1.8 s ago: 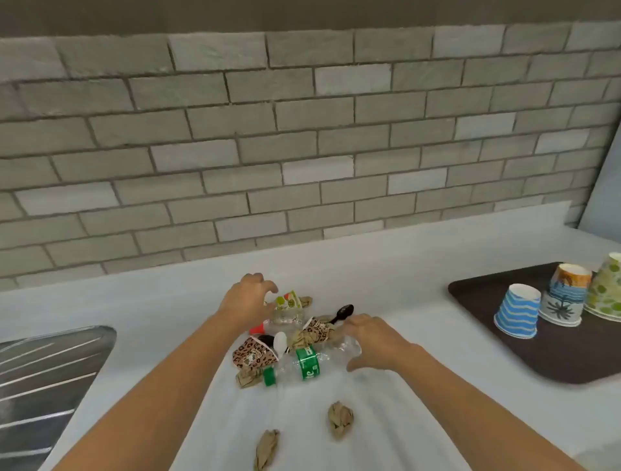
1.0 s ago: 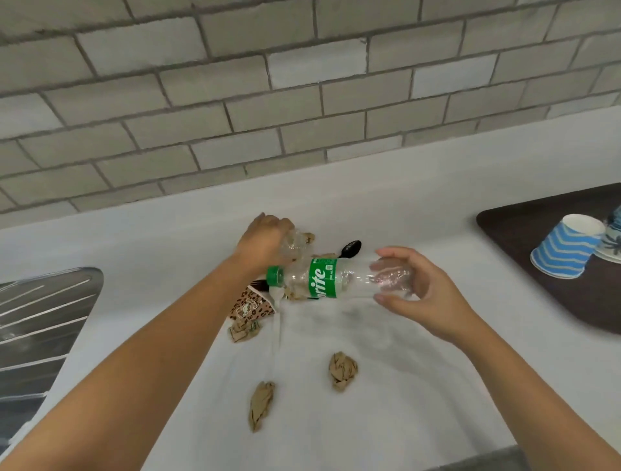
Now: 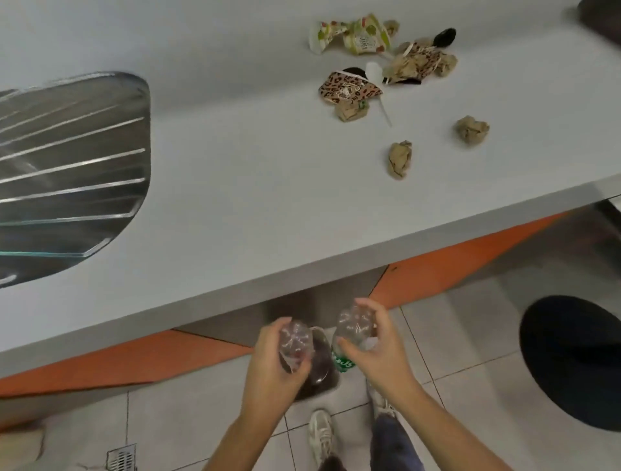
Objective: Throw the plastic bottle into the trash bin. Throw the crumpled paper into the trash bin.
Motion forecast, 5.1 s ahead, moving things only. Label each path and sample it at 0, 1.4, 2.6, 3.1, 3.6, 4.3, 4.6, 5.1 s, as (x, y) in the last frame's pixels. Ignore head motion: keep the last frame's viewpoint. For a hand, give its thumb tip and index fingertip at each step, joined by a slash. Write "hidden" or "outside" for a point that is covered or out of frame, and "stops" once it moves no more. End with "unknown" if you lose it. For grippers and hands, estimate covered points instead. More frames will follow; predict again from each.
clear Sprite bottle with green label: (353, 335) (310, 370) stops
clear plastic bottle with red label: (296, 345) (309, 399) hidden hidden hidden hidden hidden hidden
elongated crumpled brown paper: (400, 158) (400, 158) hidden (361, 65) (392, 14) outside outside (313, 65)
wad of crumpled brown paper: (441, 64) (441, 64) (449, 58) (468, 23) (446, 65) outside (412, 41) outside
left hand: (315, 357)/(297, 320) (370, 239)/(380, 228) (371, 97)/(354, 91) (383, 46)/(375, 59) outside outside outside (303, 19)/(320, 27)
right hand: (333, 345)/(350, 303) (444, 216)/(439, 203) (392, 76)/(399, 56) (458, 19)/(469, 3) (438, 65)/(439, 47) outside (417, 42)/(396, 38) outside

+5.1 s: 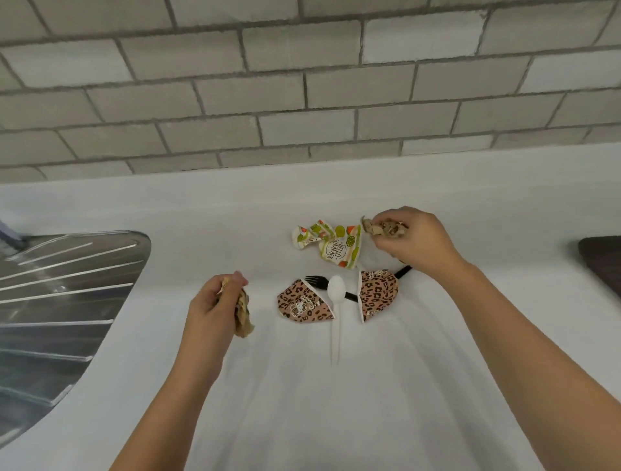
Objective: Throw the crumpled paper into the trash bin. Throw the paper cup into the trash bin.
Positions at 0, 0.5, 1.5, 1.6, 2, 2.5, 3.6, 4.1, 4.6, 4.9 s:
elongated crumpled brown paper: (241, 313) outside outside hidden hidden hidden hidden hidden hidden hidden
wad of crumpled brown paper: (385, 228) outside outside hidden hidden hidden hidden hidden hidden hidden
crushed leopard-print paper cup: (304, 303) (304, 303) (304, 303) (304, 303) (304, 303) (315, 303) outside outside hidden hidden
crushed leopard-print paper cup: (376, 292) (376, 292) (376, 292) (376, 292) (376, 292) (379, 291) outside outside hidden hidden
left hand: (237, 276)/(250, 286) outside outside outside outside (307, 325)/(298, 285) outside outside outside outside
right hand: (374, 238)/(369, 223) outside outside outside outside (361, 295)/(397, 282) outside outside outside outside

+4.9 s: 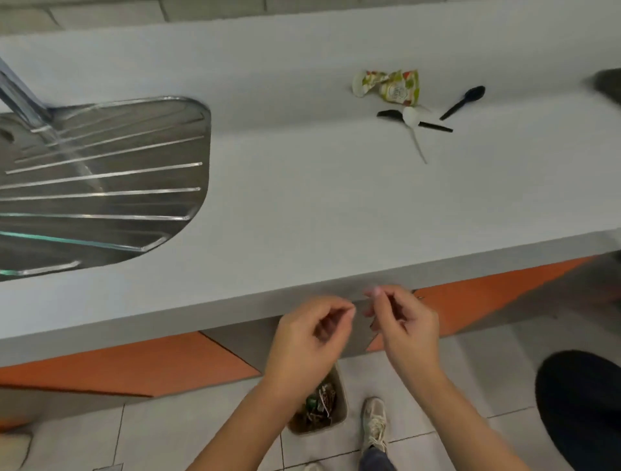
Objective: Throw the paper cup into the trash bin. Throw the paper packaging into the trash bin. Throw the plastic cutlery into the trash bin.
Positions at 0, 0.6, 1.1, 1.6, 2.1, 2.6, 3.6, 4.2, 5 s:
small crushed fruit-print paper packaging: (368, 83) (374, 80) (363, 103) (315, 104) (293, 259) (296, 376) (303, 400) stops
flattened Hello Summer paper packaging: (400, 87) (400, 87) (383, 121) (384, 96) (348, 238) (337, 366) (326, 398) stops
white plastic spoon: (414, 131) (414, 131) (414, 131) (414, 131) (414, 131) (414, 131) (414, 131) (408, 123) (407, 103)
black plastic fork: (416, 122) (416, 122) (416, 122) (416, 122) (416, 122) (416, 122) (416, 122) (416, 122) (408, 132)
black plastic spoon: (464, 102) (464, 102) (464, 102) (464, 102) (464, 102) (464, 102) (464, 102) (464, 102) (450, 115)
white plastic spoon: hidden hidden hidden hidden (402, 95) (402, 95) (402, 95) (402, 95) (458, 77)
left hand: (352, 313)/(361, 313) (394, 62)/(394, 56) (374, 81)/(374, 72) (334, 69)/(332, 76) (292, 225)/(290, 221) (288, 379)/(289, 371) (371, 229)/(381, 221) (419, 132)/(398, 136) (423, 111)/(390, 112)
right hand: (373, 289)/(363, 294) (435, 51)/(442, 45) (399, 81)/(416, 74) (407, 51)/(406, 48) (352, 197)/(344, 191) (334, 361)/(330, 359) (425, 217)/(415, 216) (461, 71)/(454, 77) (471, 82)/(473, 87)

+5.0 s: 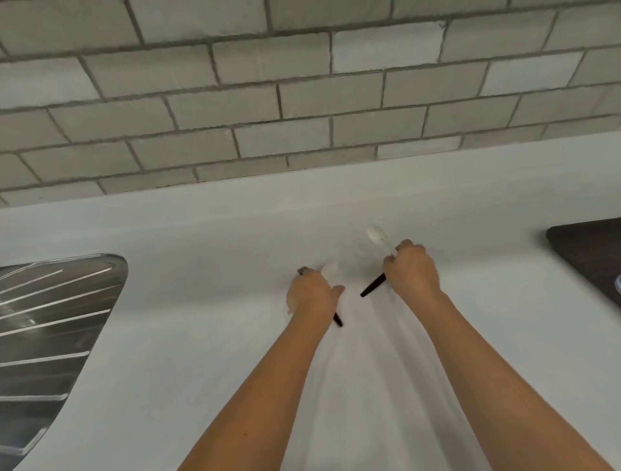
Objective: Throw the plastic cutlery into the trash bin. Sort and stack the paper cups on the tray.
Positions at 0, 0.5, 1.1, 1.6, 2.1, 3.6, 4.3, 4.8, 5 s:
white plastic spoon: (327, 272) (304, 271) (200, 394) outside outside hidden hidden hidden hidden
black plastic fork: (327, 306) (304, 282) (211, 413) outside outside hidden hidden hidden hidden
black plastic spoon: (378, 282) (369, 262) (248, 392) outside outside hidden hidden hidden hidden
white plastic spoon: (383, 243) (365, 265) (270, 383) outside outside hidden hidden hidden hidden
left hand: (342, 284)/(311, 279) (297, 294)/(294, 295) (206, 418)/(221, 426) outside outside outside outside outside outside
right hand: (393, 254)/(400, 253) (382, 277)/(384, 285) (255, 413)/(251, 420) outside outside outside unknown

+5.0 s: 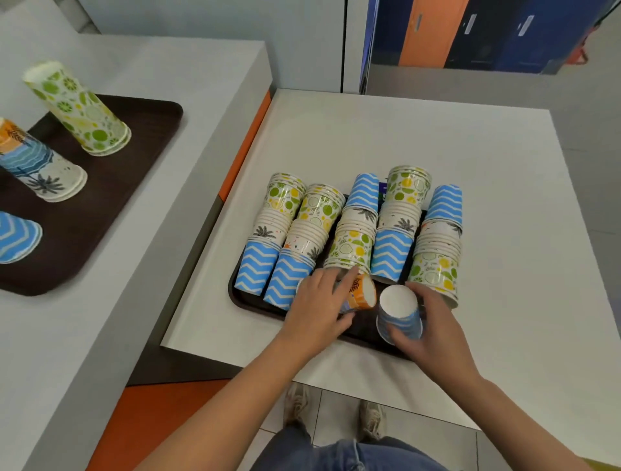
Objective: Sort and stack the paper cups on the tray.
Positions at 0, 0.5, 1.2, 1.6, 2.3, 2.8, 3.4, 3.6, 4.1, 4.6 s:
palm beach print paper cup: (353, 292) (358, 301) (375, 302) stops
blue wavy-striped paper cup: (399, 314) (417, 322) stops
stack of blue wavy-striped cups: (445, 205) (445, 205) (445, 205) (457, 184) (412, 129) (435, 271) (420, 309) (424, 314) stops
stack of palm beach print cups: (440, 239) (440, 239) (440, 239) (450, 232) (437, 209) (481, 203) (487, 199) (474, 189) (396, 181) (326, 169)
stack of green citrus print cups: (434, 277) (434, 277) (431, 278) (441, 277) (447, 281) (476, 282) (483, 285) (483, 277) (443, 247) (417, 229)
left hand: (354, 315)/(354, 266) (369, 316)/(354, 275) (455, 194)/(439, 188) (485, 198)/(449, 193) (444, 138)/(411, 143) (474, 301)/(431, 260) (455, 332)/(397, 273) (484, 255)/(405, 209) (425, 173)/(381, 159) (348, 155)/(317, 149)
right hand: (386, 325)/(403, 285) (432, 310)/(433, 280) (420, 265)/(464, 248) (432, 274)/(477, 232) (439, 279)/(461, 217) (467, 282)/(502, 223) (475, 289)/(515, 215) (473, 281)/(508, 201) (432, 261)/(458, 166) (422, 259)/(435, 184)

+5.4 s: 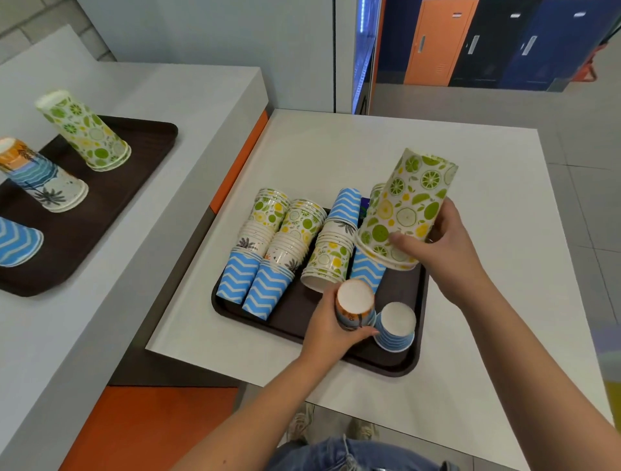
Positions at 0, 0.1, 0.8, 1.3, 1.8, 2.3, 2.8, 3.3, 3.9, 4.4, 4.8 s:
stack of green citrus print cups: (408, 210) (401, 207) (283, 284) (290, 297) (304, 303) stops
stack of blue wavy-striped cups: (368, 271) (368, 271) (368, 271) (368, 271) (368, 271) (371, 267) (371, 270) (366, 192) (344, 171) (410, 272) (423, 284)
stack of palm and citrus print cups: (381, 213) (381, 213) (381, 213) (381, 213) (381, 213) (382, 222) (395, 226) (414, 208) (416, 232) (438, 241) (447, 239)
left hand: (379, 334)/(349, 285) (379, 338)/(345, 287) (209, 267)/(209, 257) (215, 244)/(217, 235) (282, 210)/(285, 206) (377, 251)/(356, 240) (390, 270)/(358, 256) (373, 172)/(354, 164) (366, 161)/(334, 157) (446, 286)/(406, 248) (456, 301)/(419, 259)
right hand: (389, 237)/(414, 196) (379, 239)/(406, 195) (264, 311)/(294, 266) (270, 322)/(320, 272) (354, 254)/(345, 225) (385, 211)/(353, 204) (405, 224)/(367, 214) (416, 230)/(400, 179) (426, 264)/(420, 210) (447, 282)/(452, 225) (453, 281)/(463, 221)

